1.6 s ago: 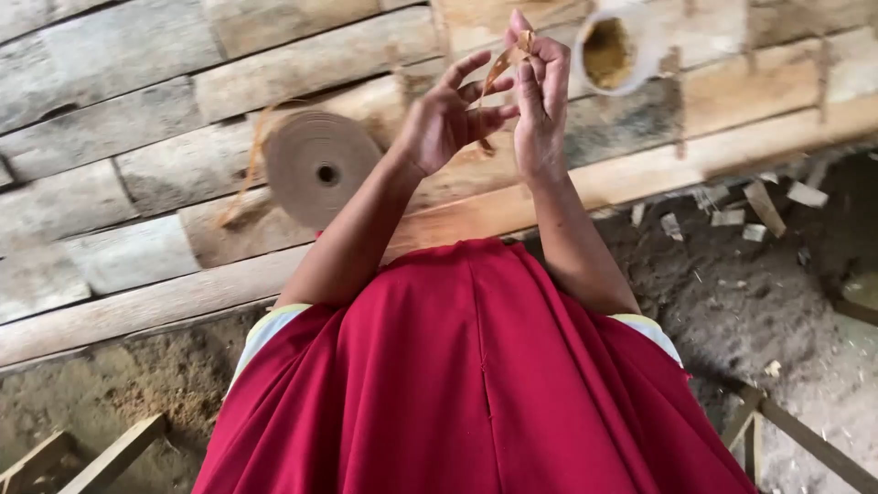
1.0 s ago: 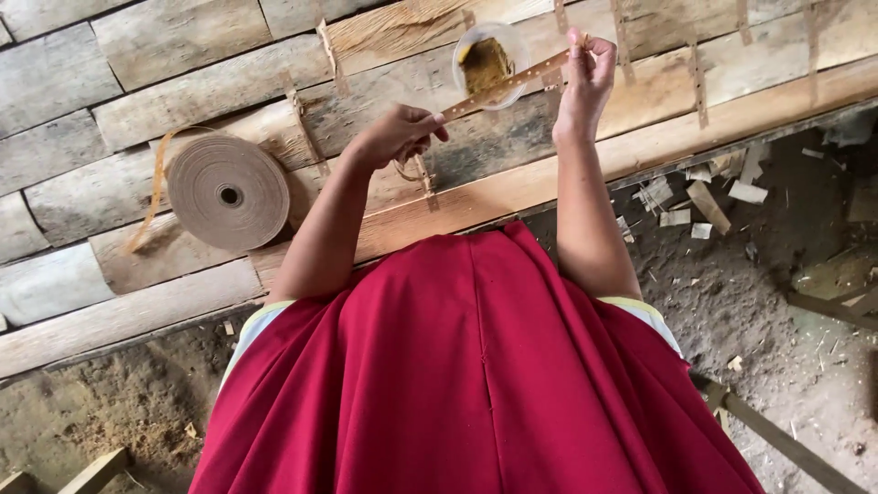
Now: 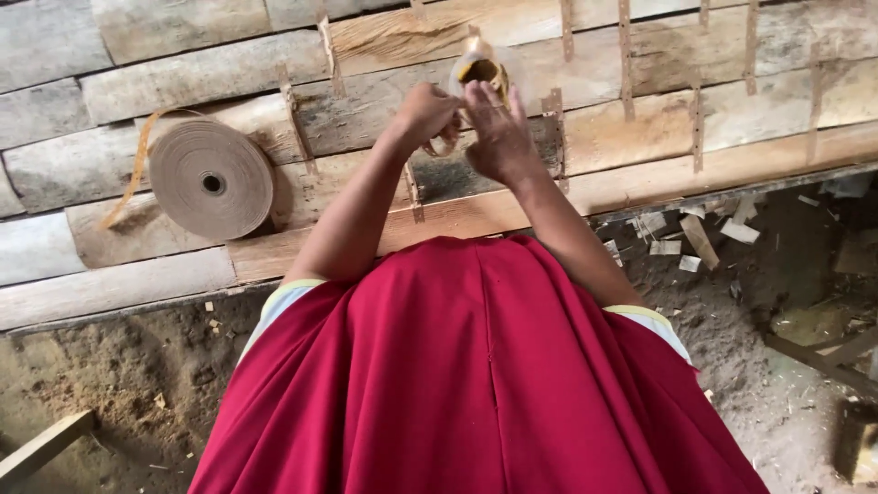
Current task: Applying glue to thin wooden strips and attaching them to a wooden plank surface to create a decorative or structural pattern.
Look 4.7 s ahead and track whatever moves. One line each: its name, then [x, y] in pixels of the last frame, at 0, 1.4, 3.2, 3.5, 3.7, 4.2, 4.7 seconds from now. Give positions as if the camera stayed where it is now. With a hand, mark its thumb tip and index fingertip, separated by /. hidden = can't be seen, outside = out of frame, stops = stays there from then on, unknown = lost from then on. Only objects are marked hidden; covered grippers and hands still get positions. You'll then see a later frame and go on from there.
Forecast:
perforated brown tape strip: [469, 104] [291, 60] [268, 16] [266, 15] [265, 16] [259, 19] [260, 29]
left hand: [465, 101]/[462, 123] [312, 171]/[313, 133] outside outside outside outside outside
right hand: [481, 143]/[460, 84] [273, 54]/[282, 43] [263, 42]/[268, 46] [263, 44]/[269, 48] [267, 43]/[273, 48] [258, 40]/[261, 45] [254, 41]/[258, 46]

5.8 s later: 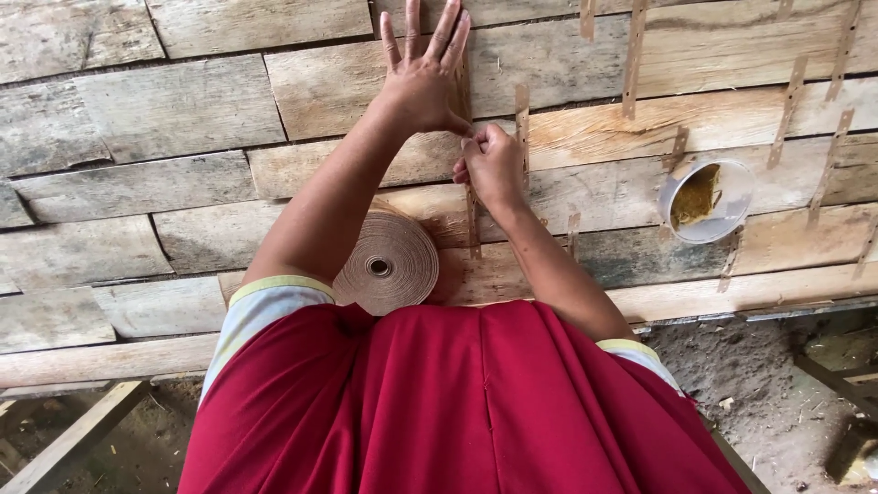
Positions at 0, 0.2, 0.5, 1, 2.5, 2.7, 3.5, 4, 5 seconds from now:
perforated brown tape strip: [468, 123] [469, 130] [537, 205] hidden [556, 38] [563, 56] [555, 53] [553, 72] [545, 288]
left hand: [480, 140]/[463, 15] [480, 139]/[465, 13] [484, 139]/[467, 13] [470, 121]/[467, 10] [475, 134]/[466, 16] [473, 123]/[461, 9] [489, 111]/[473, 14] [474, 67]/[470, 8] [545, 292]/[549, 290]
right hand: [464, 141]/[463, 144] [467, 138]/[466, 145] [479, 141]/[468, 140] [465, 76]/[527, 12] outside [496, 27]/outside [443, 118]/[501, 45] [477, 121]/[496, 82] [615, 278]/[610, 259]

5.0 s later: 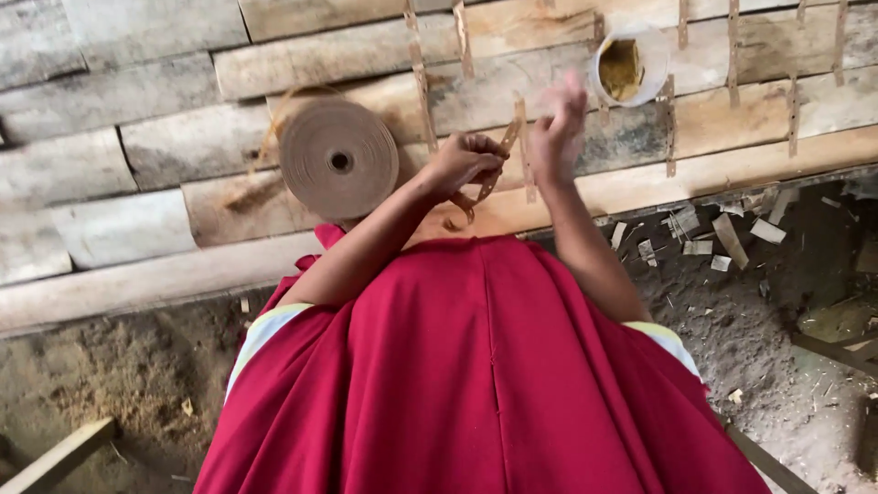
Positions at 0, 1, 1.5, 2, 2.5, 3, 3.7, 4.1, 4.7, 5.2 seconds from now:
roll of brown paper tape: [339, 158] [339, 158] [339, 158] [339, 158] [339, 158] [339, 158] [345, 158] [354, 149] [349, 139] [529, 25]
perforated brown tape strip: [499, 158] [534, 141] [541, 139] [496, 127] [507, 185] [453, 178] [396, 141] [385, 132] [406, 127] [610, 30]
left hand: [500, 162]/[504, 160] [537, 164]/[509, 113] [517, 171]/[516, 188] [503, 167]/[501, 178] [509, 204]/[510, 219] [439, 221]/[433, 193] [327, 167]/[277, 110] [336, 165]/[293, 99] [341, 141]/[272, 68] [520, 26]/outside
right hand: [556, 121]/[546, 95] [532, 138]/[540, 148] [564, 95]/[576, 90] [519, 182]/[502, 150] [530, 185]/[503, 151] [450, 156]/[435, 159] [390, 149]/[397, 147] [388, 152]/[396, 153] [408, 132]/[413, 129] [593, 49]/[596, 45]

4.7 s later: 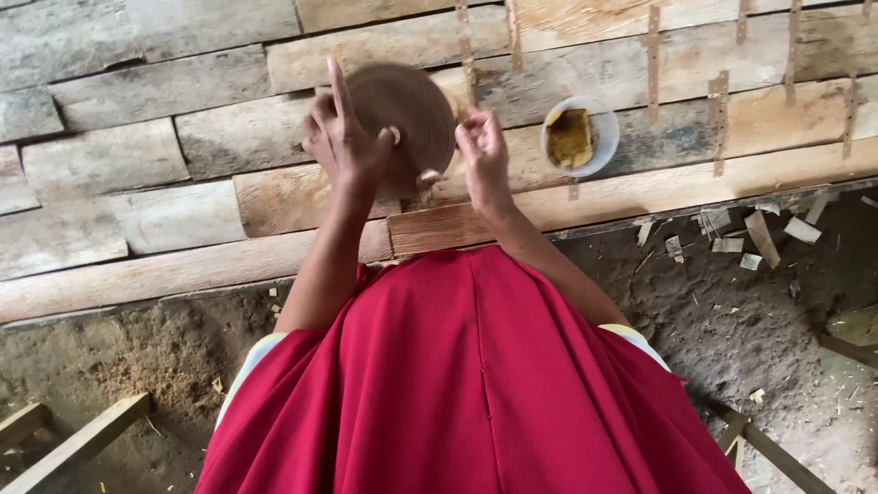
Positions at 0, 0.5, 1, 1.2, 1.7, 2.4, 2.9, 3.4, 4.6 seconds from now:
roll of brown paper tape: [395, 130] [582, 15] [588, 46] [605, 58] [605, 58] [605, 58] [605, 58] [605, 58] hidden
perforated brown tape strip: [460, 121] [682, 24] outside [631, 9] [461, 167] [330, 211] [353, 185] [388, 189] [421, 233]
brown wood veneer piece: [291, 199] [291, 199] [291, 199] [291, 199] [291, 199] [291, 199] [291, 199] [331, 193] [341, 195]
left hand: [391, 134]/[330, 60] [577, 17]/outside [605, 15]/outside outside/[621, 1] [444, 94]/[446, 89] [325, 196]/[322, 199] [273, 206]/[229, 180] [270, 216]/[254, 201] [278, 212]/[254, 186]
right hand: [461, 127]/[466, 124] [662, 44]/[665, 40] [686, 7]/outside [615, 64]/[618, 69] [463, 184]/[469, 175] [351, 230]/[360, 213] [367, 199]/[374, 208] [390, 194]/[396, 204] [421, 189]/[420, 194]

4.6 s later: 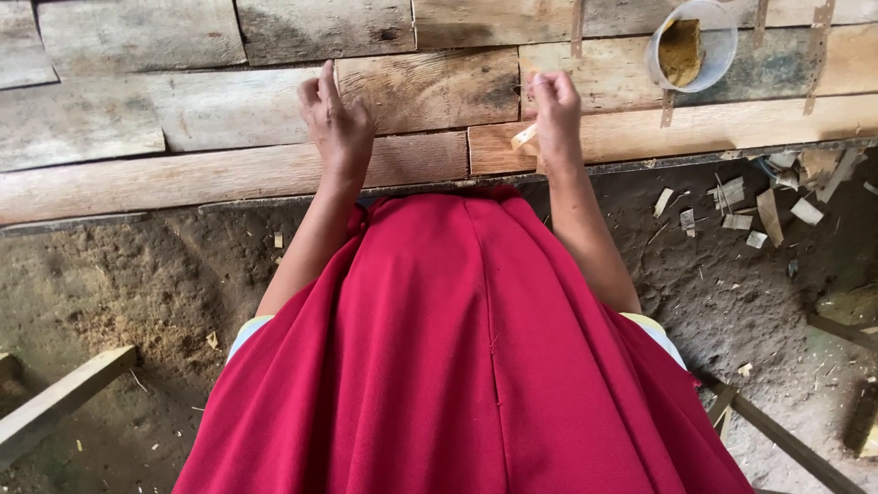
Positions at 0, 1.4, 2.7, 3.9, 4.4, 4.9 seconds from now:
perforated brown tape strip: [527, 133] [605, 51] [524, 99] [524, 121] [526, 127] [512, 168]
left hand: [354, 105]/[335, 66] outside [517, 30]/[514, 25] [529, 78]/[534, 38] [535, 105]/[530, 40] [535, 134]/[533, 38]
right hand: [539, 77]/[533, 85] [602, 105]/[597, 121] [524, 140]/[526, 153] stops

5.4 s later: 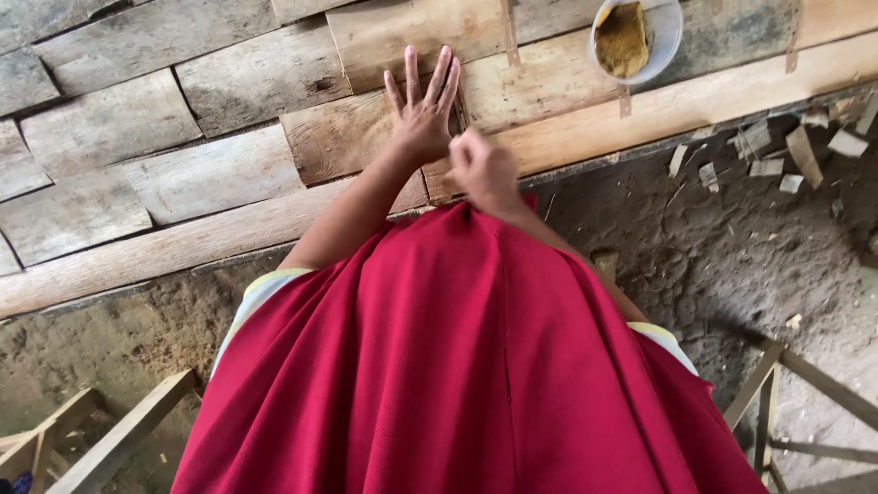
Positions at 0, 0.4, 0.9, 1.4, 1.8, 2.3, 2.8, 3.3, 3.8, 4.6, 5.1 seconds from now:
perforated brown tape strip: [453, 178] [464, 139] [479, 90] [494, 39] [504, 77] [508, 107] [550, 127] [556, 111] [572, 108] [635, 35] [649, 40]
left hand: [481, 150]/[457, 63] [478, 145]/[436, 59] [481, 158]/[439, 64] [479, 162]/[446, 64] [472, 170]/[454, 67] [468, 128]/[446, 63] [531, 91]/[535, 42] [517, 63]/[512, 14] outside [585, 67]/[586, 50] [610, 69]/[601, 63]
right hand: [465, 143]/[466, 151] [453, 99]/[485, 58] [437, 47]/outside [451, 104]/[477, 54] [457, 144]/[486, 89] [469, 172]/[493, 134] [537, 141]/[545, 138] [574, 103]/[565, 99] [592, 97]/[582, 87] [682, 35]/outside [701, 29]/[687, 4]

